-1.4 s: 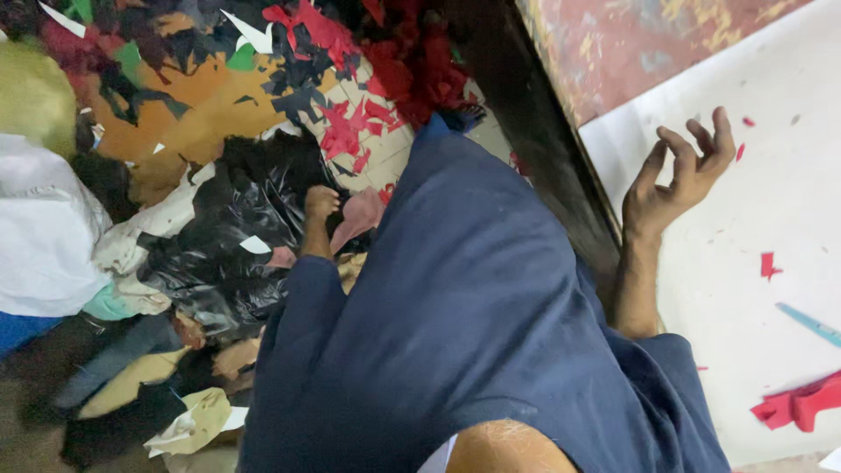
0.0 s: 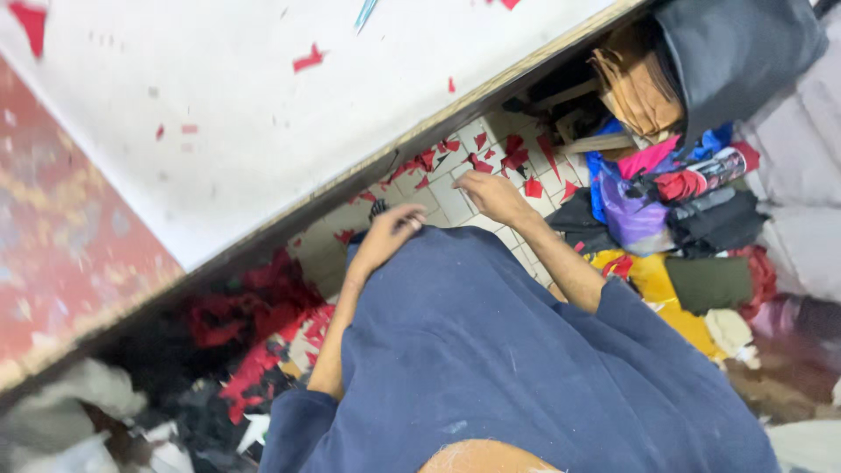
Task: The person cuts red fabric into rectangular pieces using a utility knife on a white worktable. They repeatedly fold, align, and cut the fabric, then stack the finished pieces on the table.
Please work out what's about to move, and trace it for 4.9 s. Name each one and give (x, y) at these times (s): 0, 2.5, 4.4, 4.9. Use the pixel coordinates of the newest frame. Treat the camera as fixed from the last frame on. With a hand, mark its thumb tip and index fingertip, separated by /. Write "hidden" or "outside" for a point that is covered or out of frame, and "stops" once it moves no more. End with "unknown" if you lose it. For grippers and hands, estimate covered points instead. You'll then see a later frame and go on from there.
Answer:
right hand: (464, 193)/(453, 186) outside outside outside

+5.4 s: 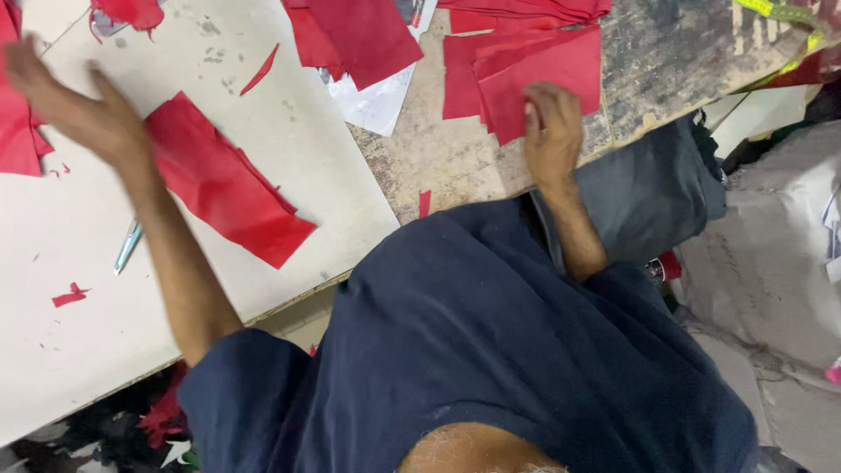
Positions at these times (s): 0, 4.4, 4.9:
left hand: (84, 64)/(6, 28) (232, 159)/(196, 138) (409, 189)/(411, 171)

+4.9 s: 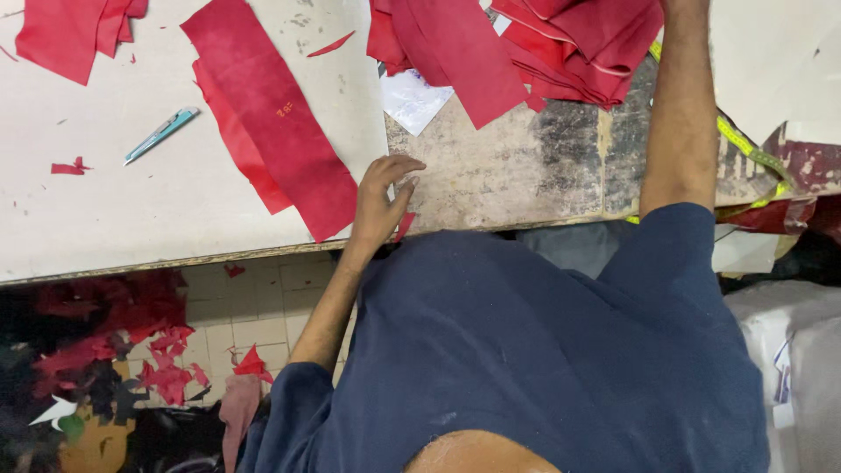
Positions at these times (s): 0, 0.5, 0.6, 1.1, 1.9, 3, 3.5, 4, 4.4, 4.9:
red fabric rectangle: hidden (599, 5) (599, 5) (596, 22) (397, 29) (424, 34) hidden hidden hidden hidden
wide red fabric piece with folded edge: hidden hidden hidden hidden outside (251, 102) (257, 105) stops
red fabric piece: hidden hidden hidden hidden hidden (569, 16) (363, 13) (102, 8) stops
red fabric rectangle: hidden hidden hidden hidden hidden hidden (547, 18) (547, 18) (603, 64) (517, 38)
left hand: (417, 184)/(425, 167) (447, 123)/(438, 88) (435, 128)/(422, 91) (430, 48)/(425, 7) (404, 77)/(397, 46) (310, 127)/(264, 93) (319, 138)/(275, 108) (314, 134)/(269, 102) (331, 140)/(319, 125) (495, 112)/(494, 81)

